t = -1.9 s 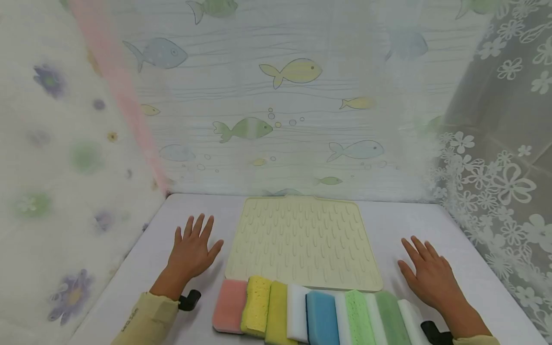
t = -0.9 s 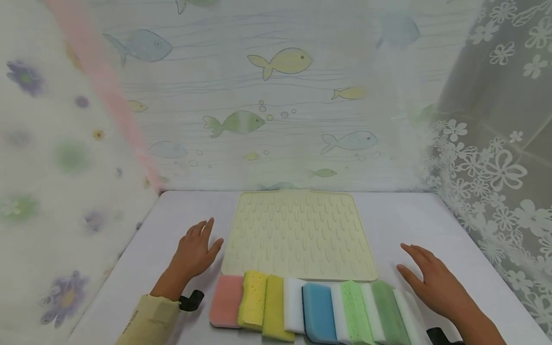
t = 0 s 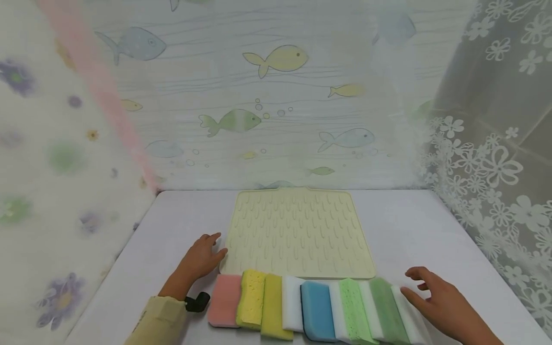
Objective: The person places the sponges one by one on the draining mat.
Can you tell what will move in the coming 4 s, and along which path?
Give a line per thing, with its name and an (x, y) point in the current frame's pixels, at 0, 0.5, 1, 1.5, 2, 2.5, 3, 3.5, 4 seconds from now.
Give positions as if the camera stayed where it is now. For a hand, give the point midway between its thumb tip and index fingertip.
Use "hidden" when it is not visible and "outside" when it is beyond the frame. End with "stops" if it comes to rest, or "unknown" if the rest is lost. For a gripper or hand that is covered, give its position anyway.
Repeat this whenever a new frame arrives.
white sponge: (407, 313) (407, 313) (408, 314) (412, 304) (395, 274) (373, 247) (351, 231) (324, 217) (299, 210)
right hand: (400, 282) (398, 295) (396, 297) (398, 284) (382, 259) (361, 233) (338, 218) (314, 206) (291, 200)

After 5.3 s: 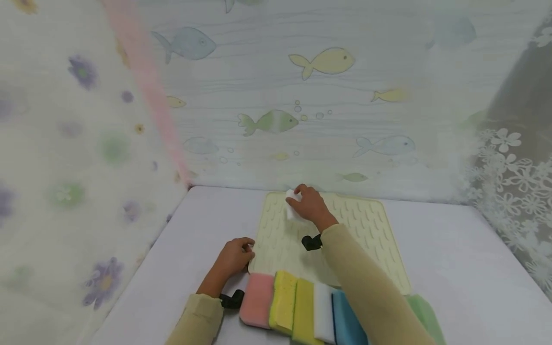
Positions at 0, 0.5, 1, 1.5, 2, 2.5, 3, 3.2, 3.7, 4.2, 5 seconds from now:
white sponge: (294, 206) (285, 205) (280, 204) (277, 205) stops
right hand: (289, 196) (279, 195) (276, 194) (274, 198) (274, 202) (273, 197) (276, 191) (277, 190) (287, 191) (302, 196) (344, 216)

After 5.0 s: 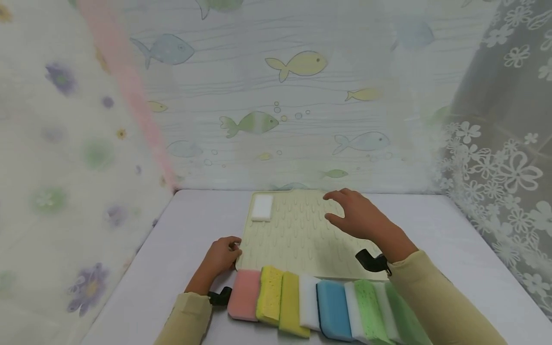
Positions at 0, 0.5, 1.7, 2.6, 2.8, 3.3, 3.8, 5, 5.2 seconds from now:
sage green sponge: (405, 316) (405, 316) (405, 316) (405, 316) (392, 295) (391, 292) (391, 283) (370, 252) (362, 247)
right hand: (323, 209) (346, 226) (374, 267) (384, 282) (384, 283) (384, 282) (384, 273) (356, 241) (348, 237)

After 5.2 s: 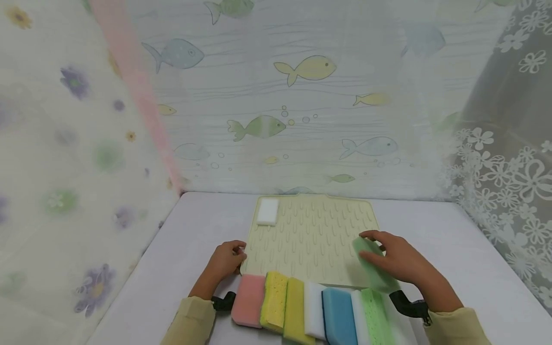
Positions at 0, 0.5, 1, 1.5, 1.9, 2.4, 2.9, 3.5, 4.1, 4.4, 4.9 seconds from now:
sage green sponge: (376, 265) (360, 253) (342, 247) (321, 243) (307, 240) (293, 239) (280, 240) (270, 241) (263, 243) stops
right hand: (356, 244) (342, 234) (326, 229) (305, 226) (291, 224) (279, 223) (268, 223) (259, 224) (255, 226) (254, 227) (258, 230)

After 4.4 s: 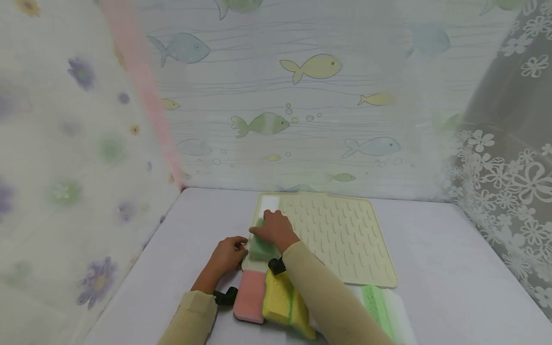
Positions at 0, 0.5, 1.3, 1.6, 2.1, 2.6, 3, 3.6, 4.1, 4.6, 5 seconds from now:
right hand: (256, 224) (260, 227) (267, 222) (271, 221) (283, 224) (304, 230) (322, 239) (348, 255) (370, 274) (383, 290) (382, 297)

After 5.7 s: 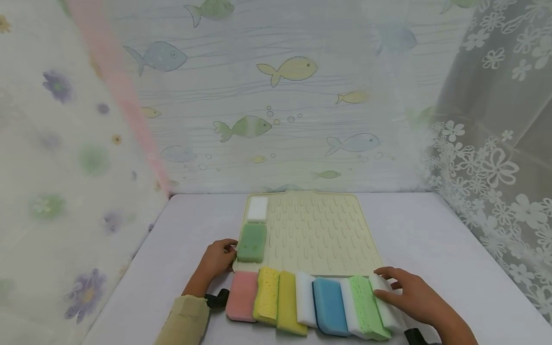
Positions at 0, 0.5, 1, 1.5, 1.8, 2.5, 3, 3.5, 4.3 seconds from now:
white sponge: (388, 304) (386, 290) (378, 276) (366, 260) (356, 252) (333, 236) (318, 225) (307, 218) (289, 214)
right hand: (371, 283) (369, 272) (360, 261) (348, 248) (338, 241) (318, 222) (306, 213) (296, 207) (280, 203)

